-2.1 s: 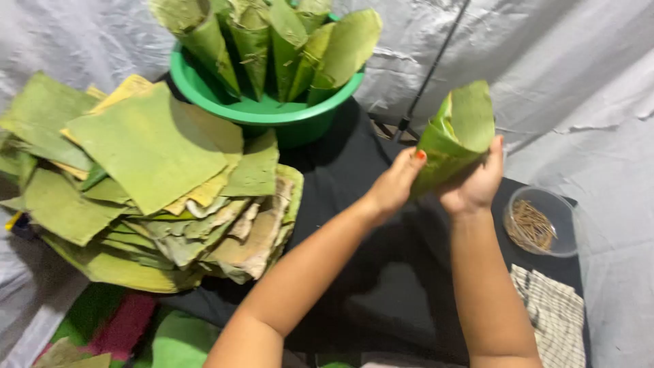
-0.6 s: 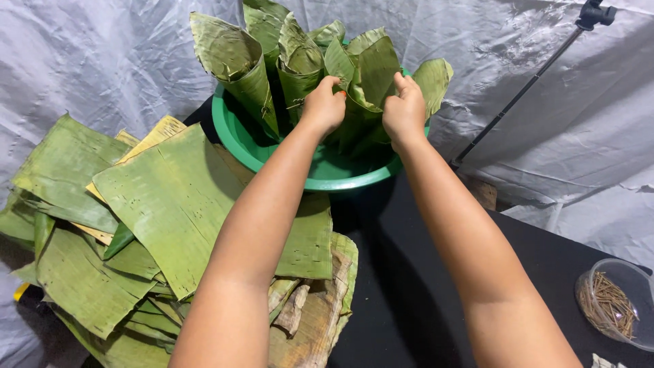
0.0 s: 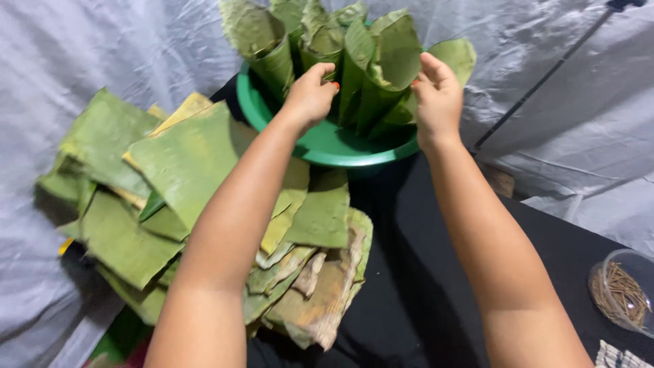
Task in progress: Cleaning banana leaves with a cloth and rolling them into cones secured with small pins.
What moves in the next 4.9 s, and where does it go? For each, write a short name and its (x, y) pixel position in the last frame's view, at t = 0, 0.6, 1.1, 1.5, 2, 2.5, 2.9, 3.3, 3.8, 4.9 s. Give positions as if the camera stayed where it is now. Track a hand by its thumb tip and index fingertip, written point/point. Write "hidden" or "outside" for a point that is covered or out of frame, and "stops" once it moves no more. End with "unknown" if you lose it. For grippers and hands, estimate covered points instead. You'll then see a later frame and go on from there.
rolled banana leaf cone: (386, 77) (368, 106) stops
flat green banana leaf sheet: (189, 164) (189, 164) (207, 176) (217, 202) (293, 262) (469, 324) (498, 338) (506, 341) stops
white checkered cloth: (621, 357) (621, 357) (621, 357) (621, 357) (621, 357) (621, 357) (621, 357) outside outside (490, 317)
left hand: (331, 89)/(331, 69) (165, 161)/(161, 151) (177, 177)/(152, 171) (169, 179)/(153, 172) (218, 253)/(220, 225) (380, 306)/(387, 270) (397, 294)/(398, 275) (404, 300)/(402, 278) (413, 320)/(419, 303) (427, 302)/(417, 271)
right hand: (415, 88)/(421, 57) (260, 207)/(255, 182) (239, 243)/(235, 237) (272, 246)/(259, 247) (383, 279)/(375, 272) (515, 348)/(519, 332) outside/(554, 360) outside outside (475, 311)/(478, 289)

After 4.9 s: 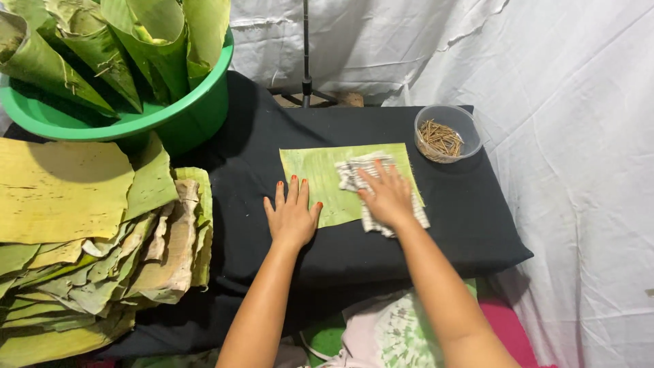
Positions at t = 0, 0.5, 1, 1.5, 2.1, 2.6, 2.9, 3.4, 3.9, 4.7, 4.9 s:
white checkered cloth: (378, 191) (386, 167) (385, 165) (357, 186) (412, 190) (334, 189) (370, 171) (366, 180) (390, 190) (362, 198) (353, 201)
right hand: (360, 191)/(358, 174) (372, 166)/(367, 153) (366, 163)/(368, 146) (348, 178)/(348, 167) (408, 187)/(411, 170) (321, 187)/(317, 166) (355, 169)/(360, 150) (364, 176)/(358, 160) (375, 194)/(380, 173) (380, 179)/(385, 165) (410, 188)/(417, 174)

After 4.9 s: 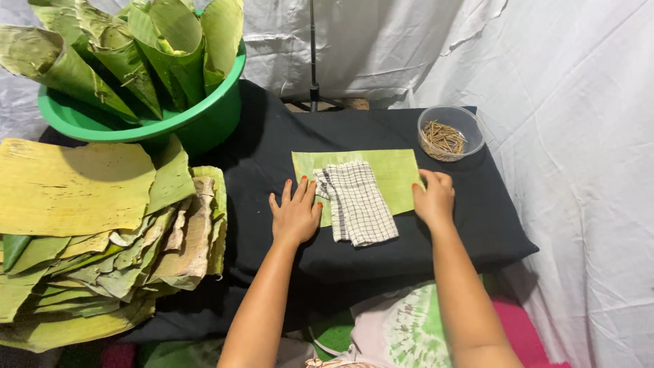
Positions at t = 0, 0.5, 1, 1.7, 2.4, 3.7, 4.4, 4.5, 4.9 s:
white checkered cloth: (357, 201) (357, 203) (331, 192) (357, 186) (295, 169) (357, 184) (296, 167) (304, 164) (371, 205)
left hand: (318, 204)/(313, 186) (357, 209)/(359, 187) (373, 207)/(361, 187) (391, 199)/(392, 164) (302, 162)/(298, 167) (375, 184)/(377, 165) (300, 159)/(293, 153) (307, 157)/(300, 155) (402, 218)/(394, 194)
right hand: (412, 188)/(419, 174) (421, 193)/(419, 180) (426, 194)/(419, 182) (424, 195)/(416, 184) (426, 193)/(418, 183) (428, 194)/(419, 187) (428, 191)/(419, 184) (428, 192)/(420, 185) (434, 195)/(426, 186)

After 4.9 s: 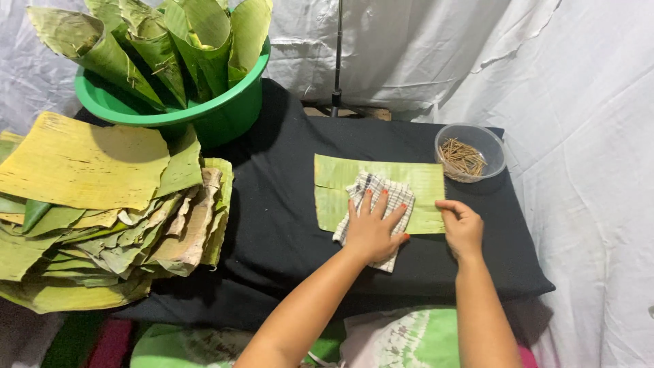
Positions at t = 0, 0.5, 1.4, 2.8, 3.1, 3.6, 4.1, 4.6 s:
flat green banana leaf sheet: (379, 195) (379, 195) (379, 195) (371, 197) (368, 200) (365, 196) (371, 197) (371, 197)
white checkered cloth: (375, 217) (324, 195) (241, 195) (241, 195) (241, 195) (241, 195) (241, 195) (242, 183)
left hand: (407, 234)/(402, 208) (348, 201)/(341, 182) (299, 211)/(310, 193) (297, 194)/(302, 192) (293, 177)/(297, 173) (308, 167)/(311, 164) (301, 178)/(295, 160) (251, 210)/(248, 204)
right hand: (444, 215)/(437, 205) (448, 213)/(441, 203) (450, 214)/(441, 200) (447, 203)/(446, 200) (444, 188)/(445, 183) (426, 190)/(434, 176) (428, 203)/(424, 194) (434, 204)/(425, 200)

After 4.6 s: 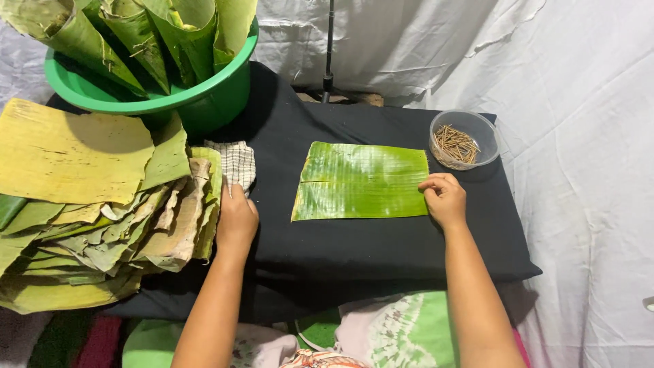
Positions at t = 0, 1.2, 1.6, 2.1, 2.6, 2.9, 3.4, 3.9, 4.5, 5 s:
white checkered cloth: (234, 172) (345, 185) (345, 180) (307, 163) (353, 169) (306, 164) (363, 202) (305, 184) (362, 182) (302, 159)
left hand: (244, 199)/(240, 194) (348, 190)/(338, 171) (375, 207)/(372, 185) (318, 159)/(317, 153) (383, 183)/(377, 164) (323, 171)/(321, 159) (397, 217)/(393, 197) (322, 184)/(322, 175) (393, 194)/(389, 173) (307, 152)/(304, 142)

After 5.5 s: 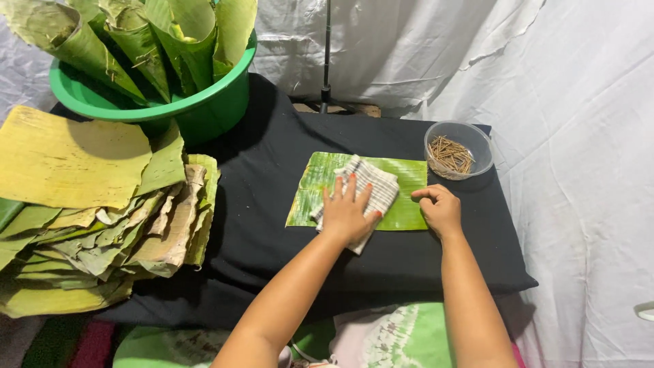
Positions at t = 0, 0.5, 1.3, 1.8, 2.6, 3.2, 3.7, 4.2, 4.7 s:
white checkered cloth: (358, 199) (319, 192) (304, 165) (357, 201) (369, 196) (410, 177) (381, 176) (375, 178) (399, 198)
left hand: (381, 212)/(369, 188) (310, 182)/(311, 189) (307, 173)/(298, 167) (314, 196)/(312, 180) (312, 199)/(310, 183) stops
right hand: (426, 203)/(413, 194) (425, 202)/(413, 194) (426, 203)/(413, 195) (426, 202)/(413, 194) (343, 209)/(353, 185) (415, 190)/(408, 171) (361, 181)/(359, 172) (366, 180)/(366, 174) (379, 203)/(379, 187)

